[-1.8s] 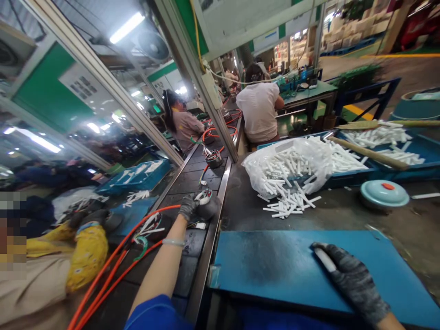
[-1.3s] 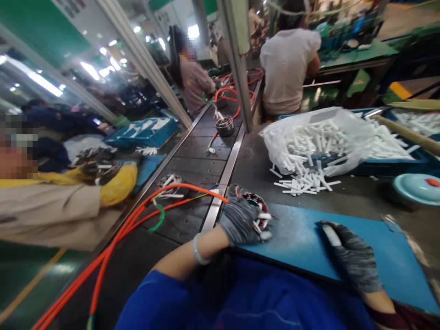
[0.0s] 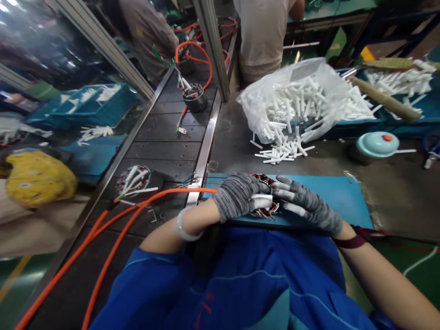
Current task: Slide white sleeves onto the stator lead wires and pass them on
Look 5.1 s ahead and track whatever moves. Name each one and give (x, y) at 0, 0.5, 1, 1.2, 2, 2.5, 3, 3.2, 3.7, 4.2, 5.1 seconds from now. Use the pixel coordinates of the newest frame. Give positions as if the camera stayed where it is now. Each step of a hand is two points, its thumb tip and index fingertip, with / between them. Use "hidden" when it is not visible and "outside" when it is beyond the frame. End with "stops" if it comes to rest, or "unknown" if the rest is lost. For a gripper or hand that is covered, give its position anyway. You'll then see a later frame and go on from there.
stator with orange cable: (264, 196) (261, 197) (263, 195) (264, 196) (267, 195) (262, 196) (259, 179) (256, 179) stops
white sleeve: hidden hidden hidden hidden hidden hidden hidden (279, 161) (281, 180) (271, 179) (279, 180)
left hand: (270, 202)/(266, 193) (257, 193)/(255, 199) (259, 195)/(251, 197) (265, 199)/(251, 197) (275, 198)/(263, 195) (247, 215)/(256, 193) (262, 196)/(256, 172) (245, 201)/(246, 190) (247, 201)/(255, 189) (250, 197)/(259, 187) (250, 202)/(264, 194)
right hand: (287, 207)/(276, 193) (267, 200)/(268, 197) (259, 199)/(263, 194) (274, 199)/(269, 190) (279, 189)/(273, 189) (280, 209)/(280, 202) (270, 160)/(268, 157) (279, 166)/(280, 160) (283, 185)/(277, 182) (269, 181)/(260, 183) (293, 196)/(291, 191)

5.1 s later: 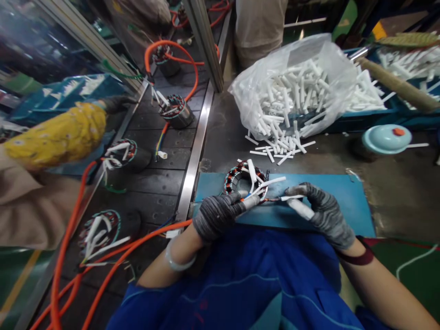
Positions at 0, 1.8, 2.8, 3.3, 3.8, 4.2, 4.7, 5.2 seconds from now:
stator with orange cable: (245, 185) (247, 184) hidden (92, 260) stops
stator with orange cable: (177, 112) (177, 112) (177, 112) (163, 122) (194, 149) (225, 175) (233, 183) (226, 195)
white sleeve: (292, 197) (271, 205) hidden hidden hidden hidden hidden hidden
left hand: (243, 206)/(258, 197) (252, 210)/(248, 196) unknown
right hand: (289, 202)/(287, 196) (297, 202)/(293, 197) (295, 205)/(290, 198) (294, 203)/(287, 197) (293, 202)/(287, 196) (283, 201)/(272, 194) (244, 201)/(233, 186) (232, 198)/(225, 183)

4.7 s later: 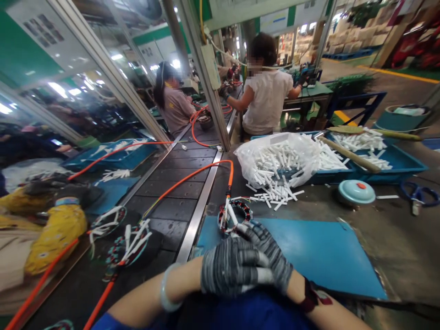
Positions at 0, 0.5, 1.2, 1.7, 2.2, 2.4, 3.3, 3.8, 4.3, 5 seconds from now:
stator with orange cable: (235, 218) (233, 223) (257, 244) (268, 252) (269, 249) (267, 246) (265, 242) (267, 241) (273, 242) (274, 245)
left hand: (260, 286)/(275, 277) (222, 190)/(234, 183) unknown
right hand: (245, 244)/(235, 227) (234, 239)/(229, 224) (271, 247)/(265, 242) (282, 266)/(271, 257) (279, 252)/(272, 237) (280, 251)/(274, 235) (265, 236)/(264, 233) (267, 238)/(267, 237) (284, 238)/(282, 234) (284, 239)/(284, 234)

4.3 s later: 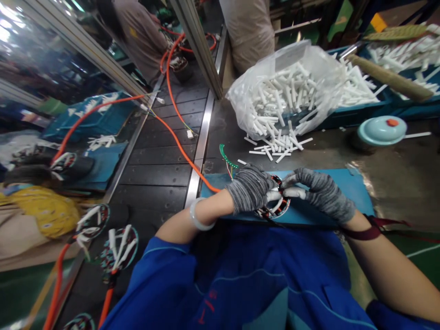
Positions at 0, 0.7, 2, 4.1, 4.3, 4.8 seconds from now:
stator with orange cable: (272, 197) (273, 198) (246, 190) stops
white sleeve: hidden hidden hidden hidden (279, 154) (293, 199)
left hand: (283, 194)/(268, 191) (287, 197)/(271, 191) (234, 215)/(243, 207) (251, 207)/(249, 200) (253, 206)/(248, 201) (251, 210)/(256, 204)
right hand: (285, 191)/(282, 187) (284, 192)/(285, 186) (254, 170)/(246, 167) unknown

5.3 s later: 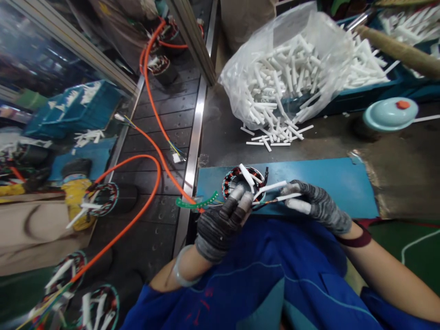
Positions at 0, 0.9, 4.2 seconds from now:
stator with orange cable: (243, 187) (244, 187) (128, 210)
left hand: (246, 206)/(249, 196) (255, 212)/(253, 199) (189, 165)/(182, 159)
right hand: (285, 203)/(281, 194) (288, 200)/(285, 193) (298, 200)/(287, 192)

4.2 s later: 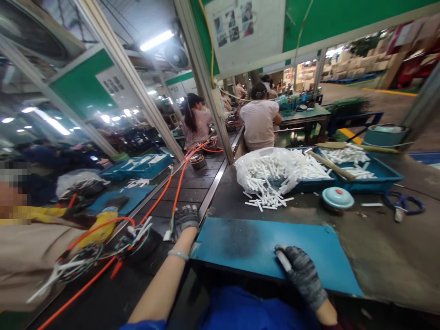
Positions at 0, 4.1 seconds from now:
right hand: (280, 254)/(273, 248) (236, 256)/(227, 249)

